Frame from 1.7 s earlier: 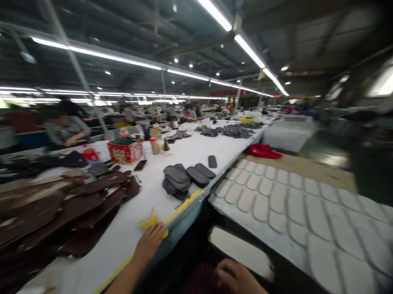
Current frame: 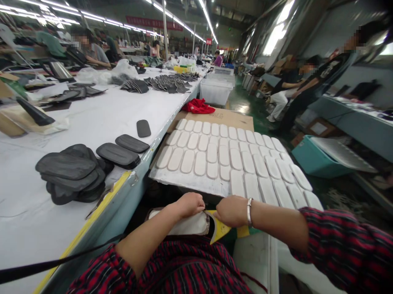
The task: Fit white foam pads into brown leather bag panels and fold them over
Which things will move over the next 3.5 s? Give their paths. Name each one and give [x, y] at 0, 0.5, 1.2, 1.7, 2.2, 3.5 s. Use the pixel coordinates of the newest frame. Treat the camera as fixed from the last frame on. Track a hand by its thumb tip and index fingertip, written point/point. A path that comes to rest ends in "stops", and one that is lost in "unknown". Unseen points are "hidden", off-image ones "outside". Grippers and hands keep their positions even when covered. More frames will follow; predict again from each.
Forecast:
yellow plastic scraper: [222, 226] [219, 221] [216, 216] [215, 226] [236, 227] [216, 214]
brown leather bag with white foam pad: [179, 223] [178, 226] [177, 224] [178, 231] [178, 223] [180, 226]
left hand: [203, 210]/[200, 214] [200, 219]/[200, 209] [196, 217]/[201, 196] [199, 223]/[203, 210] [200, 227]/[200, 207] [199, 237]/[195, 195]

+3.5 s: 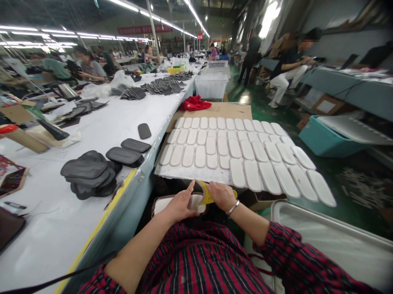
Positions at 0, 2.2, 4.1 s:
yellow plastic scraper: [209, 193] [201, 196] [171, 231]
left hand: [198, 215]/[192, 181] [156, 199]/[163, 197] [159, 193]/[167, 200]
right hand: [209, 186]/[212, 190] [195, 192]/[198, 194] [157, 231]/[160, 237]

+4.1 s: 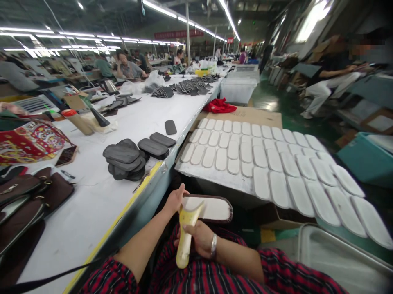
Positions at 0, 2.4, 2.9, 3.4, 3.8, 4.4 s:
yellow plastic scraper: [187, 227] hidden [98, 216] stops
brown leather bag with white foam pad: [206, 209] [181, 195] [202, 205] [199, 194] hidden hidden
oval brown leather panel: [121, 154] [111, 153] [142, 166] [208, 210] [207, 203] [205, 201]
left hand: [184, 187]/[189, 195] [122, 154]/[121, 158] [130, 183]/[127, 178] [176, 204]/[177, 211] [178, 202]/[175, 210] [177, 201]/[174, 209]

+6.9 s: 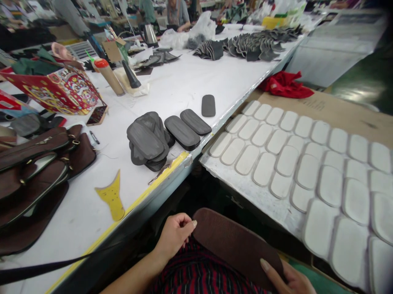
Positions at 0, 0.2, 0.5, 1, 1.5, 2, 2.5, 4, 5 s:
oval brown leather panel: [236, 245] [235, 244] [232, 243] [230, 239] [229, 238] [238, 243] [234, 243] stops
left hand: [196, 221]/[191, 230] [197, 221]/[191, 231] [198, 221]/[191, 231] [196, 222]/[189, 227] [196, 221]/[190, 227] [223, 252]/[230, 240] [251, 285]/[261, 285] [239, 281]/[257, 279] [202, 227]/[199, 216]

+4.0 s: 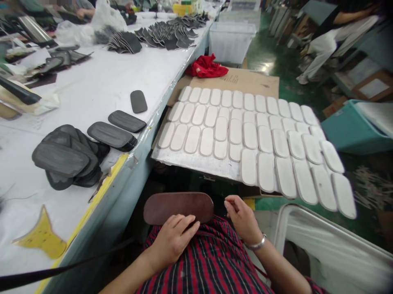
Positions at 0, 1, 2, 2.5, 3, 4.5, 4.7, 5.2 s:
oval brown leather panel: [179, 207] [177, 209] [205, 210] [178, 209] [187, 209] [177, 211] stops
left hand: [188, 233]/[200, 223] [148, 212]/[147, 204] [202, 225]/[200, 217] [160, 215]/[162, 211] [199, 217]/[198, 207] [177, 220]/[172, 238] [177, 219]/[171, 242] [179, 220]/[178, 217]
right hand: [227, 202]/[224, 202] [203, 217]/[203, 191] [201, 229]/[197, 194] [204, 234]/[198, 192] [202, 199]/[194, 191] [217, 214]/[212, 208] [214, 212]/[214, 216] [201, 210]/[206, 218]

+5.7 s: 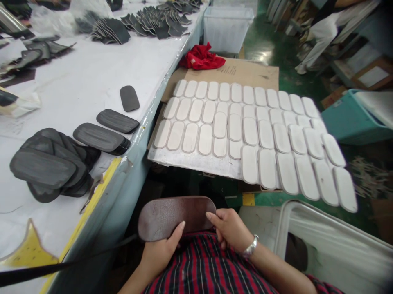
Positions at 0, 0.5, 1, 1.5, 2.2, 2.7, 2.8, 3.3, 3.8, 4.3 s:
left hand: [183, 226]/[182, 237] [181, 223]/[179, 222] [180, 222]/[176, 210] [180, 224]/[178, 242] [181, 227]/[178, 237] [180, 227]/[177, 241] [181, 229]/[177, 242] [184, 232]/[180, 236] [183, 226]/[179, 242] [181, 228]/[180, 235]
right hand: [208, 213]/[216, 227] [204, 219]/[215, 232] [201, 215]/[207, 222] [207, 217]/[218, 228] [208, 214]/[216, 227] [209, 213]/[216, 225] [210, 212]/[217, 224] [210, 211]/[221, 224] [209, 219]/[219, 227] [211, 217]/[214, 202]

